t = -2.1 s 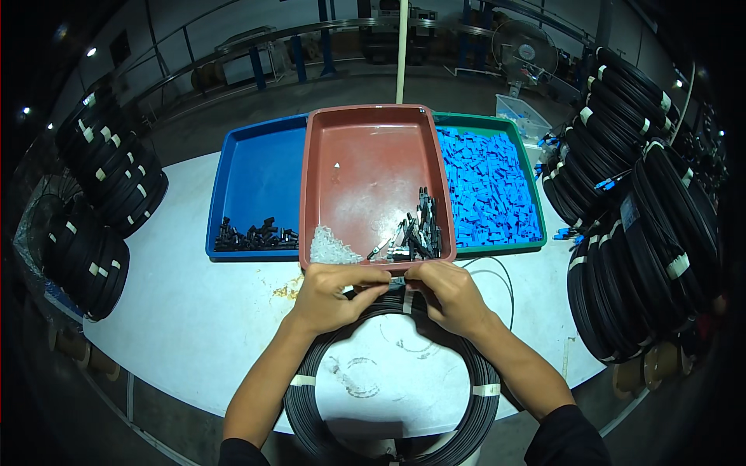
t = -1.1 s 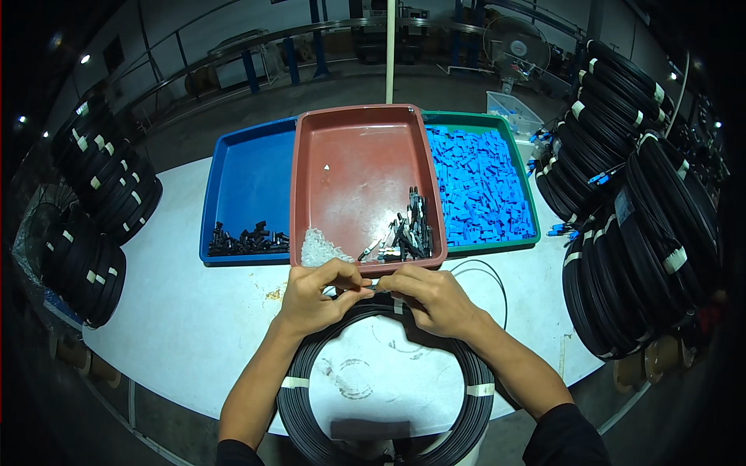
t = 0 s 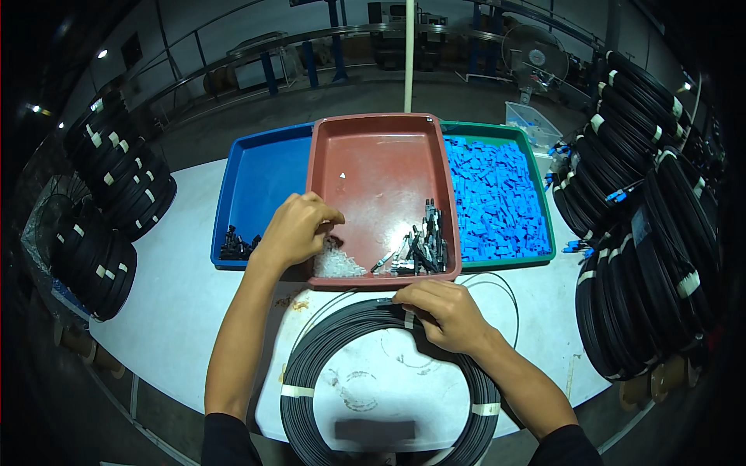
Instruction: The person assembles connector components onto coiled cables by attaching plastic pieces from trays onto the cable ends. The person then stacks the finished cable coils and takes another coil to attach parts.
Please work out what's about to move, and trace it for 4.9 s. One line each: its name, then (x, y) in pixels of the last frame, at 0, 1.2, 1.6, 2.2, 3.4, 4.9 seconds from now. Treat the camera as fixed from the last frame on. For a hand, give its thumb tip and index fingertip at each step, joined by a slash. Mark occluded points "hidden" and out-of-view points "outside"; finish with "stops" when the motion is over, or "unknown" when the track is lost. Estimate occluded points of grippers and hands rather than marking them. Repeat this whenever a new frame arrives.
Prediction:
small clear plastic cap: hidden hidden hidden (361, 250) (385, 296) (390, 294)
left hand: (324, 230)/(337, 221) (325, 253)/(338, 246) (324, 250)/(335, 248) (354, 256)/(358, 249) (379, 301)/(379, 292) (378, 308)/(382, 292)

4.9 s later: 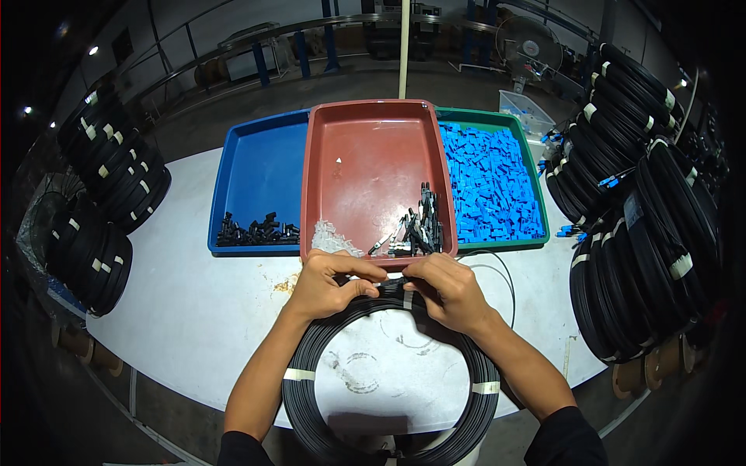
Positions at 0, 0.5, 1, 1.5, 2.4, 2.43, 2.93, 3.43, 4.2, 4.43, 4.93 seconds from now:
black connector body: (395, 275) (390, 294) (390, 293) (388, 294) (388, 279) (389, 278) (393, 257) (449, 222) (464, 223) (460, 224) (429, 236)
blue connector housing: hidden hidden hidden hidden hidden hidden hidden hidden hidden (486, 182) (403, 214)
left hand: (376, 289)/(379, 273) (363, 294)/(377, 290) (360, 294)/(376, 290) (359, 293)/(374, 290) (372, 286)/(374, 276) (373, 284)/(374, 275) (365, 272)/(366, 249) (395, 242)/(398, 226) (470, 197)/(478, 193) (483, 190)/(485, 180) (409, 225)/(403, 213)
right hand: (409, 285)/(411, 273) (408, 301)/(407, 291) (405, 299)/(406, 290) (406, 299)/(404, 290) (402, 289)/(400, 276) (403, 289)/(400, 276) (412, 268)/(408, 255) (458, 236)/(458, 227) (472, 235)/(473, 227) (469, 238)/(469, 227) (438, 250)/(438, 239)

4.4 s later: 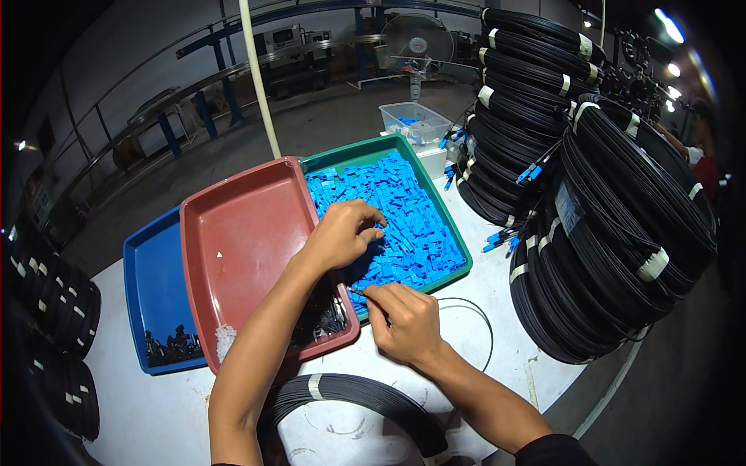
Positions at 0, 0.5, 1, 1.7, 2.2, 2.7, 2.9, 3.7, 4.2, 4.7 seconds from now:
black connector body: (357, 291) (324, 317) (294, 365) (297, 376) (295, 381) (293, 380) (294, 378) stops
blue connector housing: (380, 226) (285, 307) (271, 369) (290, 377) hidden hidden hidden (261, 372) (264, 375) (275, 380)
left hand: (379, 236)/(379, 223) (295, 316)/(285, 305) (286, 375)/(279, 359) (288, 383)/(282, 374) (287, 389)/(281, 381) (286, 386)/(280, 380) (285, 384)/(279, 378) (269, 377)/(253, 372) (273, 381)/(235, 344) (285, 386)/(236, 341)
right hand: (373, 302)/(368, 292) (339, 329)/(335, 317) (313, 375)/(304, 361) (319, 391)/(299, 377) (316, 397)/(297, 382) (319, 395)/(296, 381) (318, 394)/(295, 379) (314, 377)/(312, 365) stops

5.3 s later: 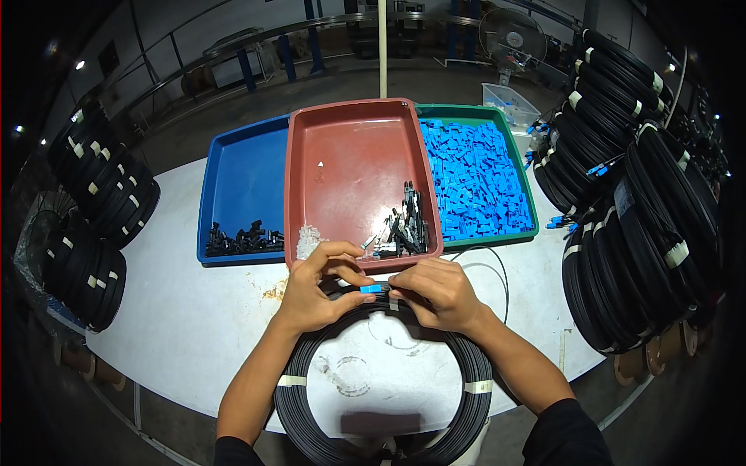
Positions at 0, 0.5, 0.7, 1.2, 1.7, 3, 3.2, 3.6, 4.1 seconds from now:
left hand: (371, 297)/(357, 252) (371, 295)/(359, 267) (370, 293)/(362, 270) (374, 302)/(372, 278) (378, 305)/(380, 283) (379, 300)/(382, 290) stops
right hand: (395, 293)/(397, 282) (395, 291)/(404, 281) (400, 289)/(406, 282) (401, 305)/(402, 299) (404, 305)/(401, 302) (394, 303)/(401, 298) (395, 305)/(401, 304) (393, 303)/(399, 298) (398, 298)/(396, 297)

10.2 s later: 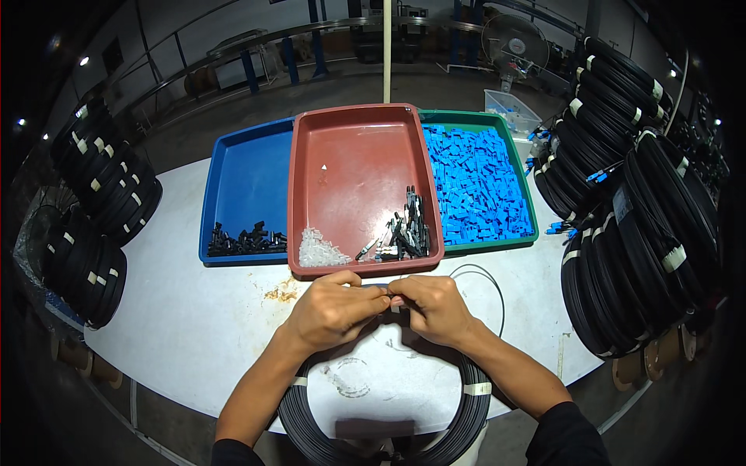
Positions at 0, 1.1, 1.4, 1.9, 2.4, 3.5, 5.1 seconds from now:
black cable coil: (385, 383) (385, 383) (385, 383) (385, 383) (385, 383) (382, 383) (450, 356)
black connector body: hidden (388, 289) (387, 290) (385, 285) (391, 276) (342, 278) hidden
blue connector housing: hidden (368, 293) (367, 294) (367, 287) (375, 277) (327, 281) hidden
left hand: (381, 309)/(388, 299) (378, 300)/(379, 265) (377, 299)/(379, 267) (365, 293)/(358, 259) (292, 247)/(285, 230) (288, 254)/(284, 240) (377, 309)/(373, 250)
right hand: (395, 302)/(392, 290) (398, 292)/(401, 284) (396, 291)/(401, 285) (396, 288)/(401, 281) (409, 281)/(405, 272) (353, 324)/(360, 277) (489, 283)/(491, 234)

